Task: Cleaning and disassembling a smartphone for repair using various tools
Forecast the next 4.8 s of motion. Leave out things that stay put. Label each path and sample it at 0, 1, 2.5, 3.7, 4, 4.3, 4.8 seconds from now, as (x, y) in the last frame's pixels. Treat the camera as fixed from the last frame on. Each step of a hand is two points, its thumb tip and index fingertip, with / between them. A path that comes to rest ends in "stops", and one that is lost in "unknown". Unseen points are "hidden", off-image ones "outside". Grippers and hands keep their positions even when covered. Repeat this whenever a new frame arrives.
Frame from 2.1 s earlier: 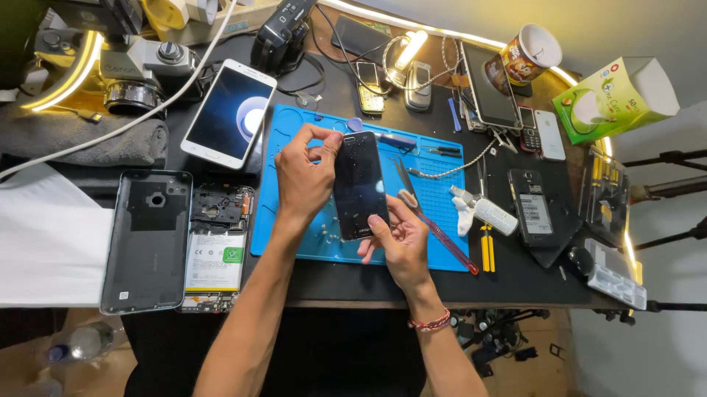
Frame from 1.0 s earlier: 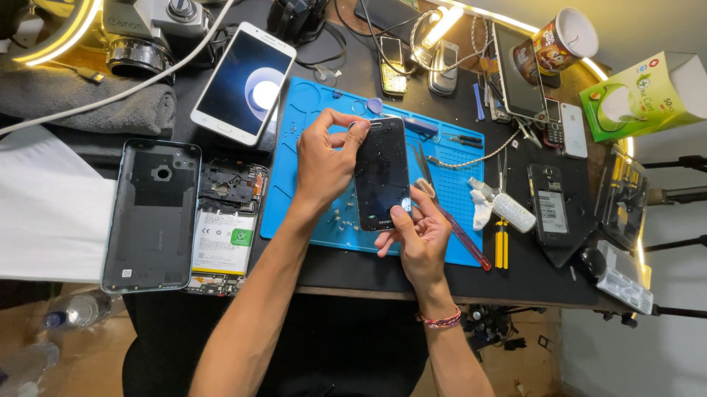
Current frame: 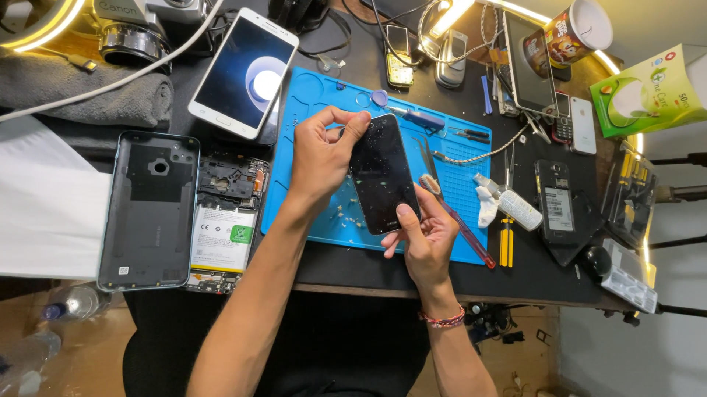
left hand: (363, 119)/(364, 124) (377, 131)/(341, 123) (364, 135)/(379, 113) (400, 158)/(363, 120) (391, 149)/(363, 122) (377, 141)/(356, 126) (403, 182)/(365, 122)

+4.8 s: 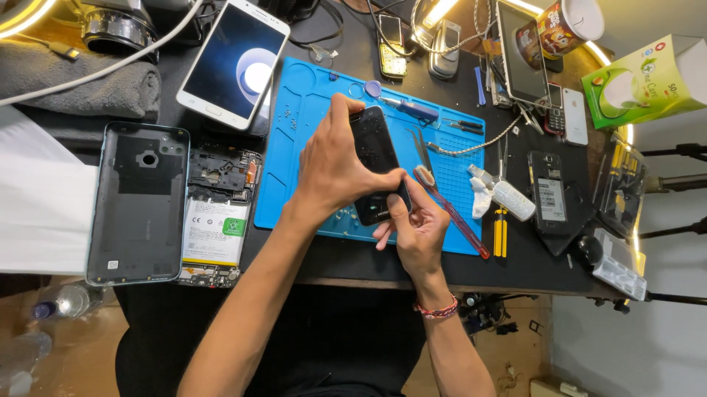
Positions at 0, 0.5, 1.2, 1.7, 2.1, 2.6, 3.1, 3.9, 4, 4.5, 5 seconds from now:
black Samsung smartphone: (376, 164) (378, 160) (402, 148) (410, 143) (412, 146) (415, 147) (485, 183) (466, 175) (461, 173) (455, 167) (459, 183)
crumpled white tissue: (481, 197) (481, 197) (481, 197) (481, 197) (481, 197) (481, 197) (491, 193) (493, 142) (481, 142) (436, 215) (483, 134)
left hand: (398, 173)/(359, 113) (402, 166)/(362, 91) (402, 163)/(390, 109) (388, 195)/(396, 109) (387, 198)/(403, 118) (408, 193)/(412, 129) (498, 188)/(486, 166) (450, 142)/(491, 171) (448, 139)/(484, 166) (437, 137)/(482, 159) (455, 153)/(486, 186)
right hand: (392, 201)/(396, 175) (389, 203)/(398, 172) (429, 183)/(417, 163) (425, 184)/(419, 165) (426, 183)/(418, 164) (430, 184)/(424, 163) (509, 211)/(506, 203) (514, 157)/(512, 147) (500, 160)/(492, 155) (460, 237)/(450, 238) (493, 145)/(490, 146)

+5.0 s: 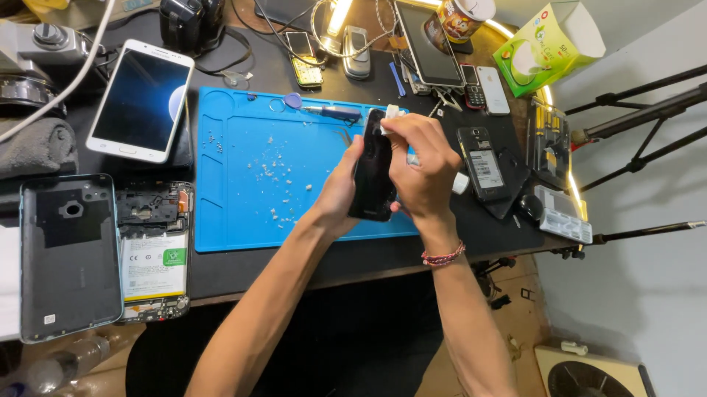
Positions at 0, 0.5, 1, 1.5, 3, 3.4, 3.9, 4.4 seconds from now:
black Samsung smartphone: (373, 165) (374, 179) (390, 171) (389, 191) (390, 184) (386, 182) (395, 179) (388, 171)
crumpled white tissue: (390, 117) (366, 132) (434, 134) (392, 135) (400, 134) (378, 161) (415, 137) (389, 184)
left hand: (361, 138)/(399, 163) (366, 146)/(395, 174) (375, 141)/(415, 160) (385, 154)/(416, 183) (376, 143)/(418, 163) (368, 146)/(408, 149) (382, 152)/(412, 138) (347, 149)/(394, 136)
right hand: (386, 124)/(381, 124) (371, 136)/(364, 142) (435, 134)/(454, 116) (394, 131)/(390, 132) (401, 144)/(399, 130) (389, 169)/(376, 166) (425, 139)/(413, 134) (392, 186)/(385, 187)

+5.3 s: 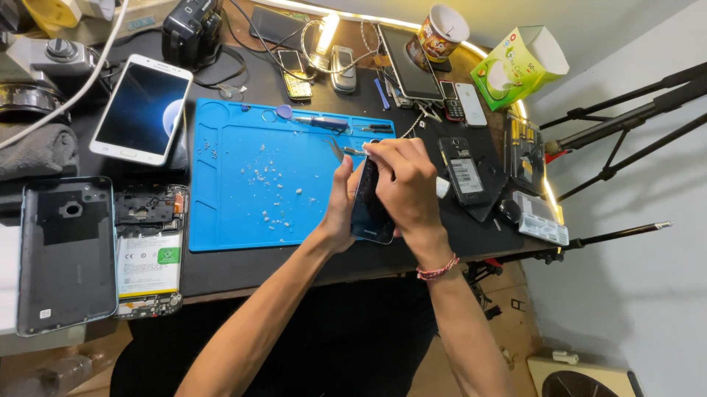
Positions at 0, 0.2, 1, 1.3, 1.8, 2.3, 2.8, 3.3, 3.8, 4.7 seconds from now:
black Samsung smartphone: (373, 192) (371, 194) (359, 180) (355, 178) (344, 175) (344, 173) (341, 177) (348, 166) stops
crumpled white tissue: (369, 147) (358, 163) hidden hidden hidden hidden hidden (379, 129) (340, 136) (353, 116)
left hand: (347, 156)/(397, 154) (349, 158)/(386, 163) (324, 118)/(386, 160) (344, 111)/(386, 159) (336, 110)/(375, 171) (339, 106)/(364, 176) (331, 108)/(359, 181) (318, 113)/(373, 126) (319, 118)/(358, 114) (324, 122)/(360, 118)
right hand: (371, 151)/(367, 149) (363, 168)/(358, 167) (400, 158)/(403, 149) (357, 165)/(388, 144) (358, 159)/(380, 154) (364, 150)/(383, 152) (356, 160)/(382, 156) (390, 141)/(385, 121) (344, 140)/(340, 137) (357, 119)/(356, 116)

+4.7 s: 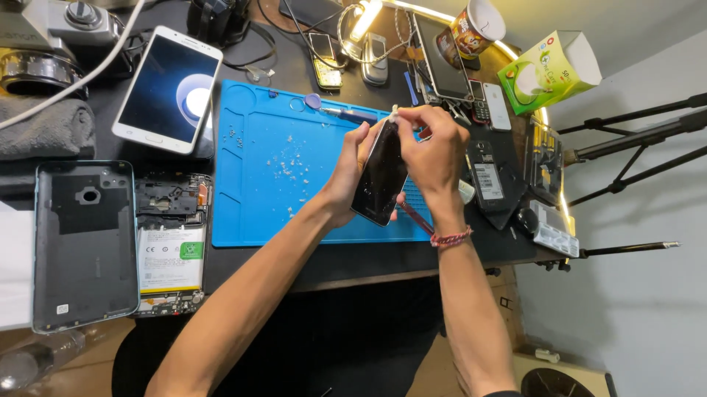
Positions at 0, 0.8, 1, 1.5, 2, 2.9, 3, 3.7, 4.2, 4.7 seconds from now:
black Samsung smartphone: (382, 171) (375, 151) (367, 147) (360, 142) (360, 138) (348, 126) (355, 132) (357, 138) (359, 141) (364, 140)
crumpled white tissue: (394, 114) (400, 127) (349, 161) (373, 145) (385, 149) (370, 184) (391, 154) (355, 205) (352, 204) (367, 172)
left hand: (369, 121)/(401, 116) (337, 107)/(373, 90) (331, 110)/(354, 87) (328, 102)/(351, 82) (334, 101)/(378, 108) (313, 96)/(360, 92) (323, 103)/(370, 103) (329, 111)/(374, 115) (329, 110)/(375, 110) (334, 111)/(378, 108)
right hand: (397, 118)/(398, 114) (409, 131)/(405, 128) (358, 172)/(344, 174) (379, 156)/(367, 157) (389, 160)/(385, 158) (375, 197)/(369, 191) (399, 162)/(390, 161) (363, 213)/(358, 212) (358, 214)/(352, 213) (363, 181)/(374, 164)

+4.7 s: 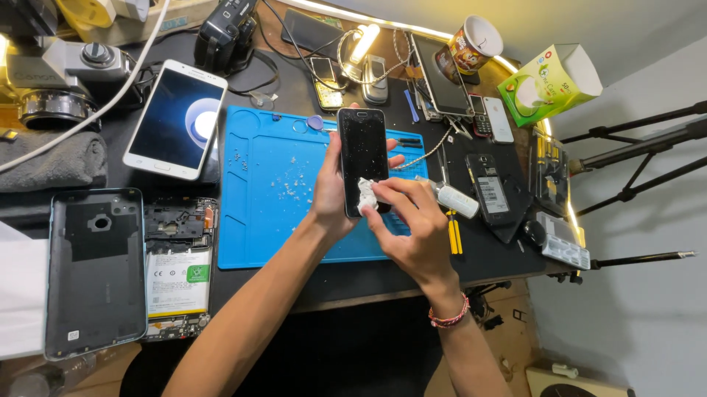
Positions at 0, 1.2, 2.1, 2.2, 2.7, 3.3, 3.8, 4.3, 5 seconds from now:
black Samsung smartphone: (365, 162) (371, 168) (367, 163) (369, 164) (360, 159) (367, 164) (365, 162) (370, 152) (349, 162)
crumpled white tissue: (367, 195) (361, 176) (374, 226) (403, 202) (345, 239) (366, 205) (405, 189) (421, 181) (421, 181)
red toothbrush: (410, 223) (410, 223) (410, 223) (410, 223) (410, 223) (410, 223) (410, 223) (408, 218) (427, 194)
left hand: (334, 135)/(377, 131) (341, 135)/(386, 129) (342, 130)/(367, 109) (346, 131)/(369, 109) (329, 129)/(374, 126) (341, 132)/(359, 111) (333, 128)/(371, 112) (362, 138)/(337, 99) (364, 184)/(314, 128)
right hand: (363, 204)/(373, 187) (379, 177)/(364, 181) (381, 226)/(376, 230) (408, 206)/(408, 206) (357, 237)/(345, 246) (372, 216)/(363, 217) (411, 192)/(411, 184) (405, 221)/(409, 215) (413, 199)/(413, 187)

